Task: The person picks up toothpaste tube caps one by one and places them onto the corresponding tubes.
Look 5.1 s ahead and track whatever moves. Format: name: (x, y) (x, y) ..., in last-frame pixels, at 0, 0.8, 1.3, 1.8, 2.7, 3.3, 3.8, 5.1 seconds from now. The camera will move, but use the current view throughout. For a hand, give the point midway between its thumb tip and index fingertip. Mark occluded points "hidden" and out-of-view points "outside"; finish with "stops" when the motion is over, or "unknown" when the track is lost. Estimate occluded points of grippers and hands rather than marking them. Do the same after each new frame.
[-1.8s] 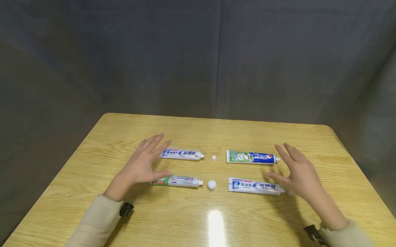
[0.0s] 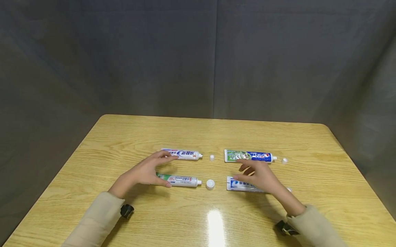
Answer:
large white toothpaste cap: (210, 184) (210, 184) (210, 184) (210, 184) (210, 184) (211, 182) (213, 180) (217, 178)
left hand: (177, 168) (178, 170) (178, 171) (180, 172) (179, 176) (178, 179) (178, 179) (180, 175)
right hand: (233, 167) (224, 169) (218, 172) (215, 176) (208, 181) (210, 181) (213, 178) (217, 176)

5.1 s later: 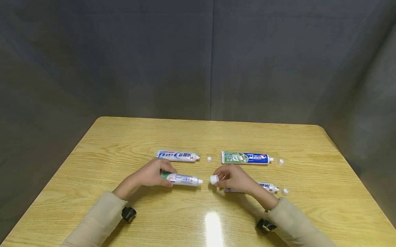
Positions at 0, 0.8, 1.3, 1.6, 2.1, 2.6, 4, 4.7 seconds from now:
green and white toothpaste tube: (177, 178) (178, 171) (179, 169) stops
large white toothpaste cap: (214, 179) (210, 172) (207, 169) stops
left hand: (177, 177) (178, 171) (179, 168) stops
right hand: (214, 177) (211, 171) (207, 168) stops

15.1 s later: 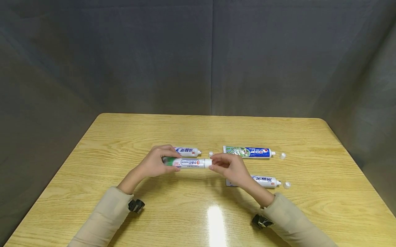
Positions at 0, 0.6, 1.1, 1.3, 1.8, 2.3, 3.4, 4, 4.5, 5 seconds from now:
green and white toothpaste tube: (183, 163) (182, 163) (182, 162) (183, 162) (182, 163) (184, 164) (184, 170) (184, 174) stops
large white toothpaste cap: (208, 163) (208, 163) (209, 163) (209, 163) (208, 163) (210, 164) (210, 171) (209, 174) stops
left hand: (183, 162) (183, 162) (184, 162) (183, 162) (184, 162) (184, 163) (181, 170) stops
right hand: (210, 161) (210, 159) (210, 163) (210, 162) (210, 162) (210, 164) (211, 170) (211, 172) stops

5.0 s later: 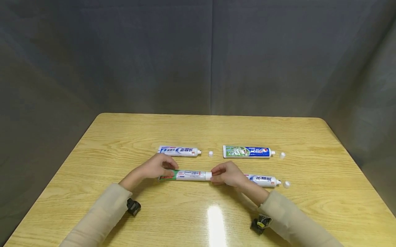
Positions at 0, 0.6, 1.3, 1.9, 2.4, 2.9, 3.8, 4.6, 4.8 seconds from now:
left hand: (179, 169) (176, 158) (172, 151) (172, 147) (171, 144) (173, 143) (176, 145) (179, 147) (179, 148)
right hand: (211, 173) (215, 166) (214, 154) (210, 151) (209, 150) (209, 152) (211, 149) stops

